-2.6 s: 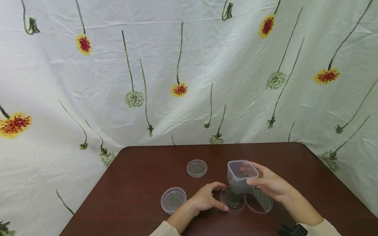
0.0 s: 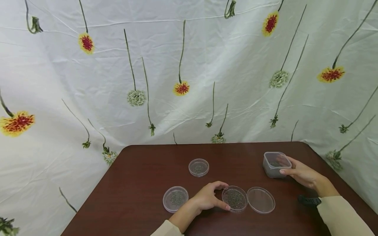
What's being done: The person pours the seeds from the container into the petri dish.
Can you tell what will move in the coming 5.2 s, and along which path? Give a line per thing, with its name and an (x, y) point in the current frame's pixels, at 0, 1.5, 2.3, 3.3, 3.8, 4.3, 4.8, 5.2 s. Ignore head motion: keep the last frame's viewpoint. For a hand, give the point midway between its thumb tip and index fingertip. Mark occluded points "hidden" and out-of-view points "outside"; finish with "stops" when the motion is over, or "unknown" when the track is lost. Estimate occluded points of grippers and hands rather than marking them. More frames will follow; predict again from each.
clear round petri dish lid: (261, 200) (261, 200) (261, 200) (261, 200) (261, 200) (261, 201) (259, 196) (252, 191)
right hand: (272, 162) (277, 149) (264, 155) (257, 181) (257, 195) (255, 200) (253, 191) (243, 186)

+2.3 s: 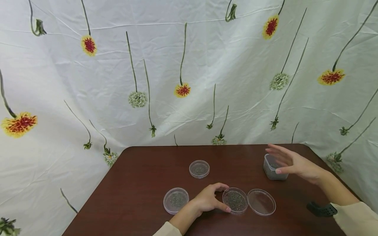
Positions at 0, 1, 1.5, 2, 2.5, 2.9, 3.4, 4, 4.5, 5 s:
clear round petri dish lid: (262, 202) (262, 202) (262, 202) (262, 202) (260, 197) (253, 192) (241, 193) (236, 198) stops
right hand: (264, 156) (257, 183) (258, 196) (256, 202) (253, 192) (244, 188) (232, 188) (226, 195) (229, 197) (229, 198)

